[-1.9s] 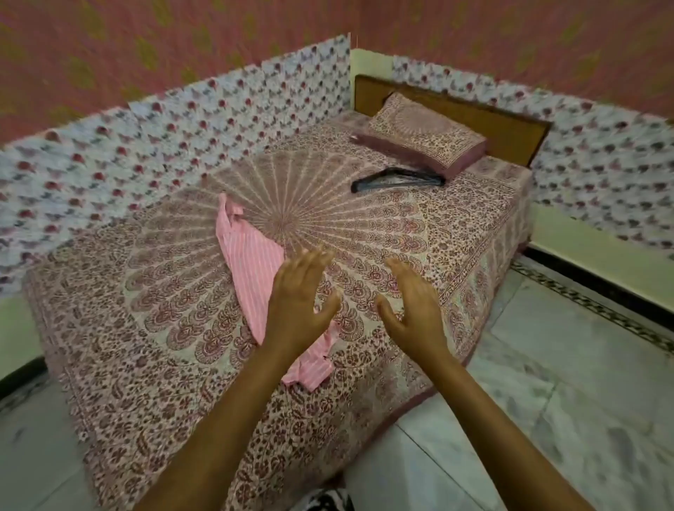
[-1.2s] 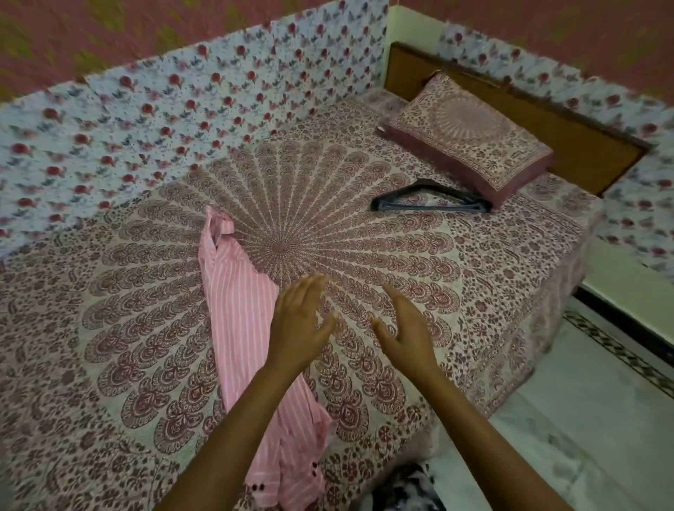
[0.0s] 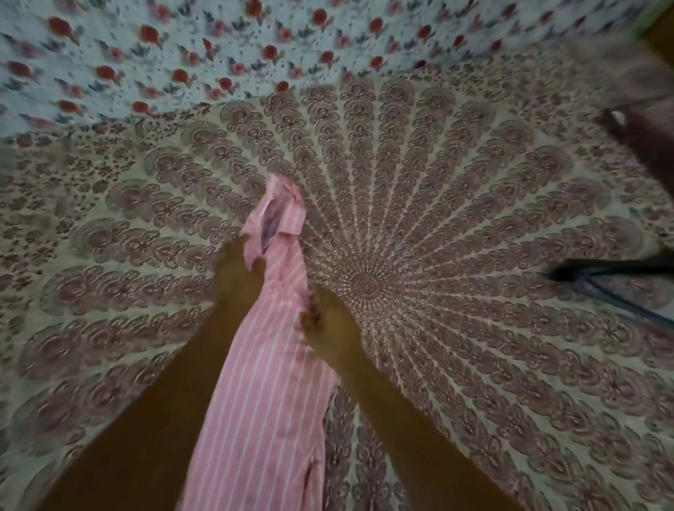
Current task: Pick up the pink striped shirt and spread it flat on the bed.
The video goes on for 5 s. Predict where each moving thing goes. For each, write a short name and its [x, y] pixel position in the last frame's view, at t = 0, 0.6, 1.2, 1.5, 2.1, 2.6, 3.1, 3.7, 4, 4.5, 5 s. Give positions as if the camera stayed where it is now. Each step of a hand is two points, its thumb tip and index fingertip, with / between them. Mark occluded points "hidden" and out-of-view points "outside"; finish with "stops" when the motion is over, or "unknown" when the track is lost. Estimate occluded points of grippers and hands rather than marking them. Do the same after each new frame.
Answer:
pink striped shirt: [274, 390] [269, 385] [306, 419] outside hidden hidden hidden hidden hidden hidden hidden
left hand: [259, 257]/[246, 237] [283, 267]/[266, 240] [282, 200]/[262, 185] unknown
right hand: [302, 311]/[307, 286] [314, 306]/[316, 309] [370, 325]/[372, 311] unknown

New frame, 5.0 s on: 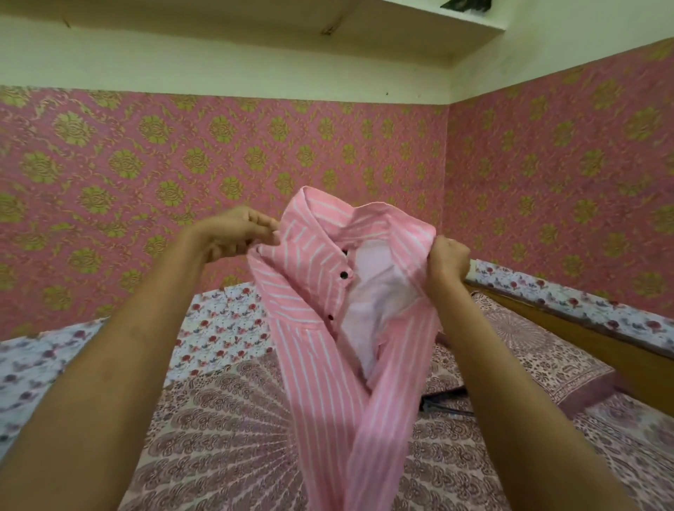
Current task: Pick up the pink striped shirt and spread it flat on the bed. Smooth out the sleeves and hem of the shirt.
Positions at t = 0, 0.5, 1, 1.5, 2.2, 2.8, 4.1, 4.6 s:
pink striped shirt: [356, 374] [349, 377] [363, 442] [370, 468] [369, 483] [354, 484] [344, 486] [335, 486]
left hand: [279, 247]/[283, 242] [278, 237]/[276, 242] [324, 356]/[323, 359] [339, 410]/[338, 393] [273, 491]/[268, 490] outside/[235, 490] outside outside
right hand: [438, 241]/[424, 245] [410, 242]/[417, 256] [404, 359]/[411, 367] [383, 414]/[388, 401] outside/[347, 505] outside/[308, 510] outside outside

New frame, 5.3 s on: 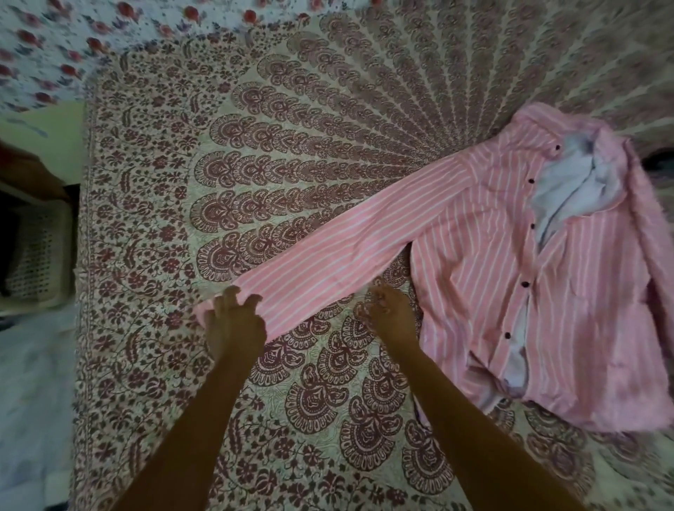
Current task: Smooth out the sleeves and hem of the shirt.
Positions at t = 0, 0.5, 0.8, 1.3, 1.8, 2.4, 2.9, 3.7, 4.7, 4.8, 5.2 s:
pink striped shirt: [529, 272] [536, 272] [544, 276] [554, 280] [547, 288] [528, 287] [537, 296] [573, 315] [531, 314] [533, 315] [540, 317]
left hand: [254, 314]/[255, 293] [430, 376]/[413, 350] [431, 369]/[430, 358] [414, 377]/[412, 362] [387, 396]/[390, 393] [343, 405]/[333, 387] [482, 404]/[477, 397] [514, 410]/[499, 385] [384, 438]/[394, 421] [385, 439]/[390, 427] [437, 428]/[428, 426]
right hand: [369, 307]/[367, 295] [450, 369]/[461, 365] [454, 366]/[454, 359] [437, 398]/[480, 369] [443, 396]/[450, 378] [426, 430]/[420, 424] [580, 438]/[570, 426] outside [543, 500]/[540, 480] [540, 488]/[538, 477] [542, 492]/[540, 492]

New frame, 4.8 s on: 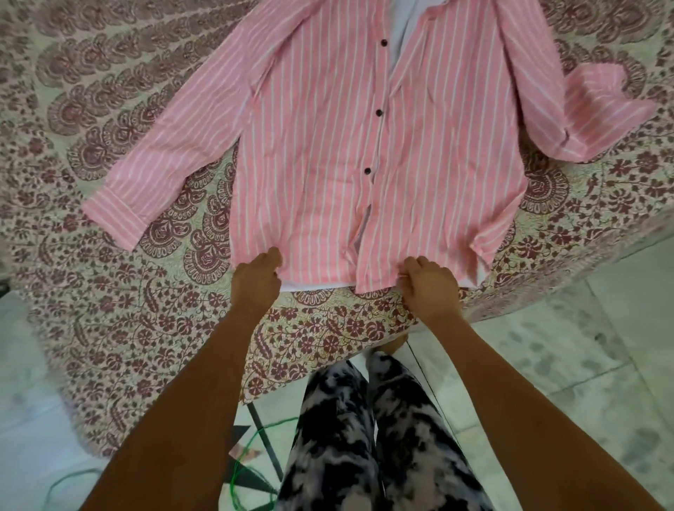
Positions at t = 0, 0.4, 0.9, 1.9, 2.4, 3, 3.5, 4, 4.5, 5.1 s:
pink striped shirt: [379, 121] [378, 118] [379, 125] [380, 109] [382, 95] [397, 92] [401, 69] [397, 75] [389, 72] [380, 83]
left hand: [267, 270]/[274, 261] [302, 248]/[300, 251] [338, 246]/[346, 243] [341, 268]/[352, 268] [361, 121]/[374, 122] outside outside outside outside [358, 51]/[370, 35]
right hand: [406, 278]/[407, 272] [402, 279]/[403, 280] [354, 300]/[377, 276] [377, 288]/[365, 279] [414, 131]/[405, 127] outside outside outside outside [405, 8]/[394, 7]

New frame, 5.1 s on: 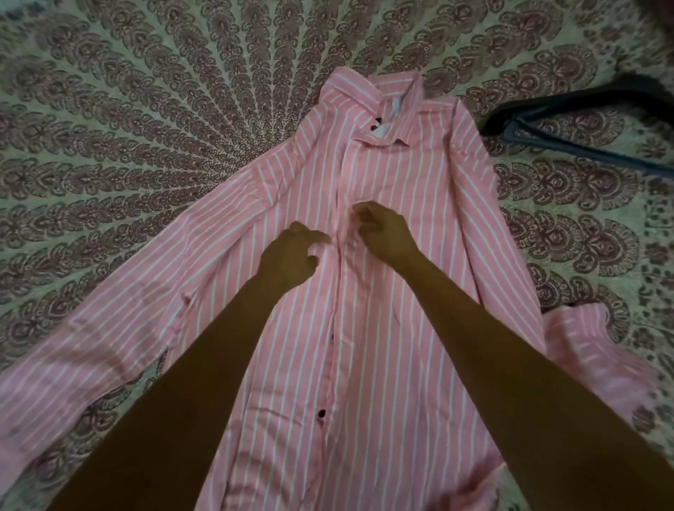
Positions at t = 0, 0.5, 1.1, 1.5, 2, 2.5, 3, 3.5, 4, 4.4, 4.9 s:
pink striped shirt: [337, 295] [344, 300] [425, 340] [408, 327] [388, 329] [367, 295] [353, 302] [339, 324] [334, 344] [337, 347] [326, 356]
left hand: [313, 257]/[327, 238] [461, 285]/[478, 271] [621, 302]/[653, 276] [540, 347]/[556, 313] [485, 276]/[480, 236] [442, 265]/[417, 212] [435, 269]/[414, 211] [416, 349]/[424, 301] [380, 505]/[397, 470] outside/[275, 457] [257, 468]/[261, 451]
right hand: [365, 226]/[354, 216] [588, 322]/[603, 310] outside outside [620, 299]/[635, 269] [566, 175]/[561, 190] [523, 276]/[543, 264] [540, 367]/[543, 376] outside outside outside

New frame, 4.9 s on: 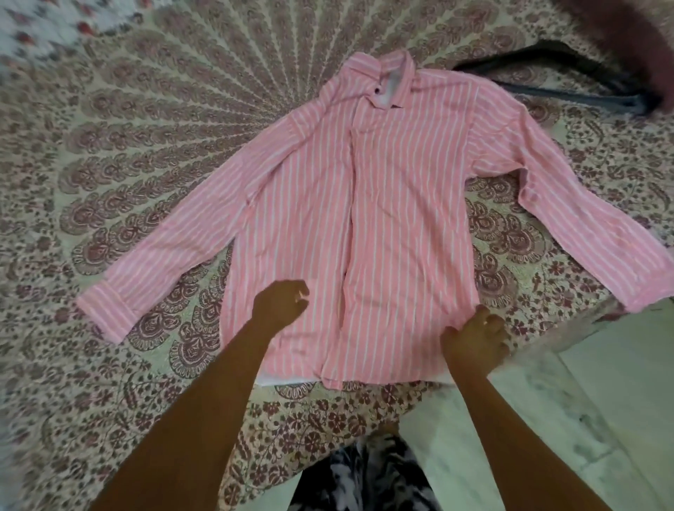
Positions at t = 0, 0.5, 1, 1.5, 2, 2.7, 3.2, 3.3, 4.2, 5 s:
pink striped shirt: [350, 227] [346, 224] [344, 179] [343, 172] [346, 180] [333, 184] [323, 178] [324, 182] [299, 176] [315, 181]
left hand: [306, 300]/[307, 295] [238, 152]/[240, 148] [217, 117]/[217, 122] [201, 113]/[207, 114] [183, 131]/[175, 131] [161, 201]/[147, 209] [102, 226]/[74, 238] [101, 244]/[84, 265] [53, 271]/[62, 280] [137, 252]/[117, 242]
right hand: [458, 338]/[483, 318] [328, 160]/[334, 150] [281, 109]/[280, 100] [272, 106]/[268, 86] [242, 125]/[253, 100] [221, 149]/[232, 133] [211, 165]/[218, 150] [205, 173]/[207, 155] [191, 169]/[190, 167] [201, 173]/[204, 151]

